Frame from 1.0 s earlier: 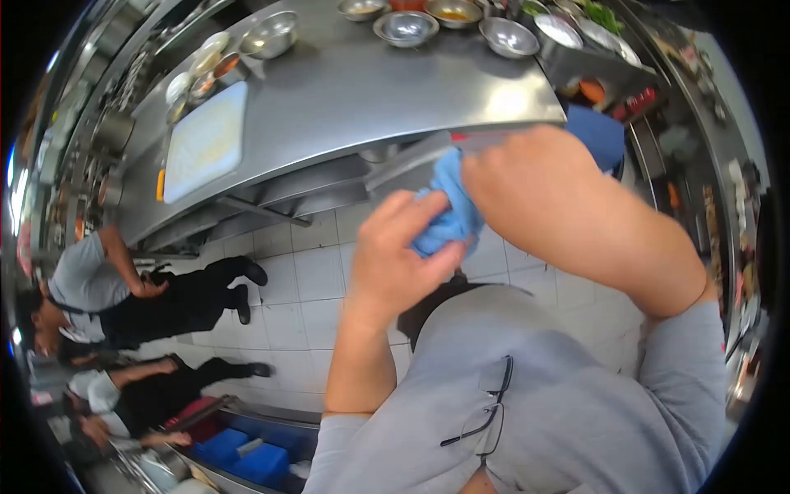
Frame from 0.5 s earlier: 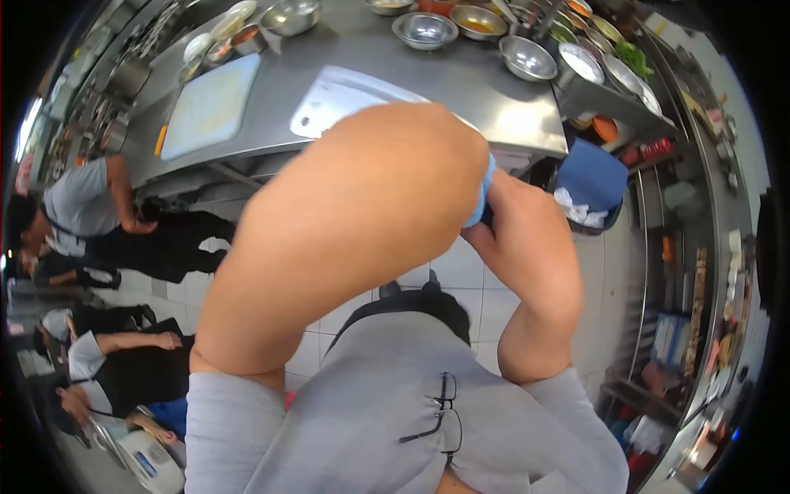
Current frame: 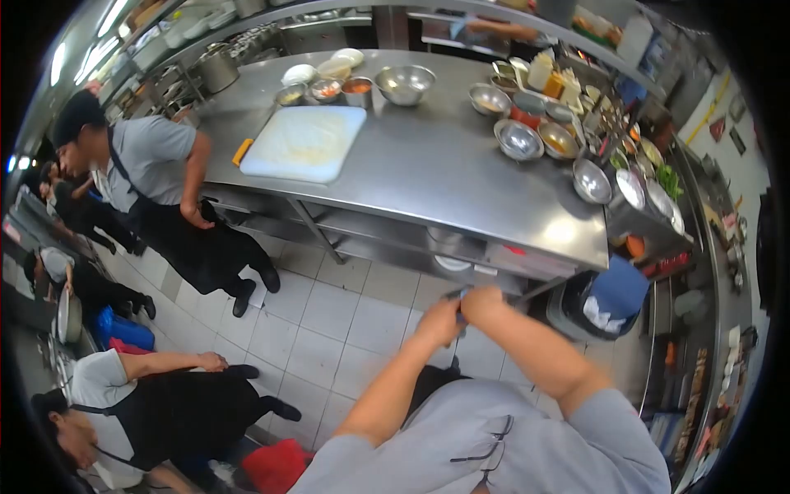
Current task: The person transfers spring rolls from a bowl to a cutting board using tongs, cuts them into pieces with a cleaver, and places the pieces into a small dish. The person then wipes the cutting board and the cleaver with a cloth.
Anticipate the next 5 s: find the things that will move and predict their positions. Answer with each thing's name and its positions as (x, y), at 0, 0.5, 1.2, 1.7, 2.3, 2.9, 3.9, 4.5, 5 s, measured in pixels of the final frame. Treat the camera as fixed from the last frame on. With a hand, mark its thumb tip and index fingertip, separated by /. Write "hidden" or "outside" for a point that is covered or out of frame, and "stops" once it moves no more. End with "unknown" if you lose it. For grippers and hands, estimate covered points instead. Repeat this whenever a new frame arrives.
steel cleaver with black handle: (459, 296) (428, 325) (310, 286) (278, 196) (295, 145) stops
blue cloth: (460, 317) (407, 299) (327, 320) (267, 307) (248, 146) (279, 140) (285, 131) (290, 154) (289, 156)
left hand: (462, 318)/(459, 304) (403, 303)/(404, 293) (310, 308)/(322, 304) (246, 306)/(253, 295) (245, 143)/(244, 144) (285, 143)/(289, 136) (290, 134)/(290, 130) (293, 157)/(295, 152) (284, 163)/(293, 155)
right hand: (471, 311)/(473, 306) (443, 335)/(456, 324) (327, 290)/(344, 275) (295, 214)/(309, 208) (304, 161)/(313, 150) (290, 165)/(302, 153) (291, 171)/(304, 156) stops

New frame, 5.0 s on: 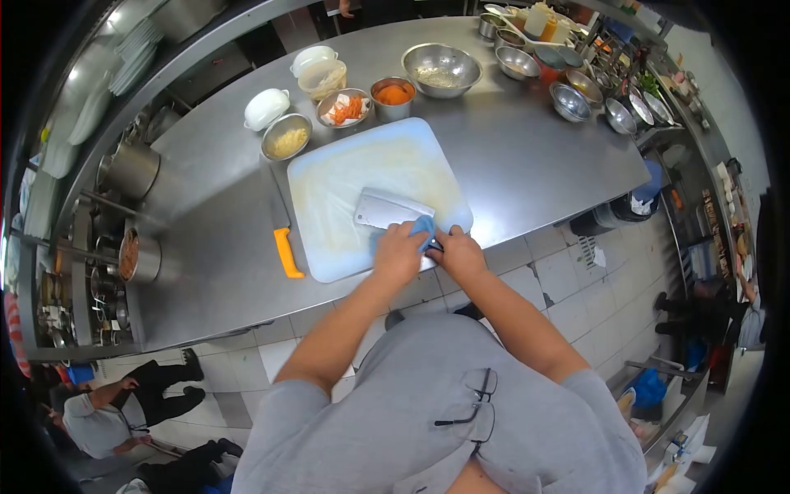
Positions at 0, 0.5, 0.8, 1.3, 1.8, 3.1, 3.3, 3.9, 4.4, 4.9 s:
steel cleaver with black handle: (395, 212) (404, 206) (407, 205) (412, 201) (423, 210) (507, 262) (559, 292) (512, 220) (416, 228) (399, 198)
blue cloth: (413, 232) (398, 226) (399, 222) (411, 228) (395, 207) (341, 173) (339, 154) (372, 255) (344, 291) (408, 279)
left hand: (413, 246)/(420, 229) (413, 241)/(420, 221) (416, 237)/(420, 219) (425, 237)/(430, 218) (403, 211)/(408, 196) (348, 172)/(340, 155) (355, 159)/(344, 153) (360, 265)/(371, 244) (335, 306)/(334, 285) (399, 302)/(402, 274)
right hand: (430, 253)/(434, 225) (432, 249)/(437, 223) (432, 249)/(439, 222) (436, 247)/(444, 221) (440, 246)/(447, 222) (518, 305)/(527, 298) (552, 333)/(560, 332) (520, 266)/(523, 267) (438, 269)/(450, 257) (466, 248)/(469, 224)

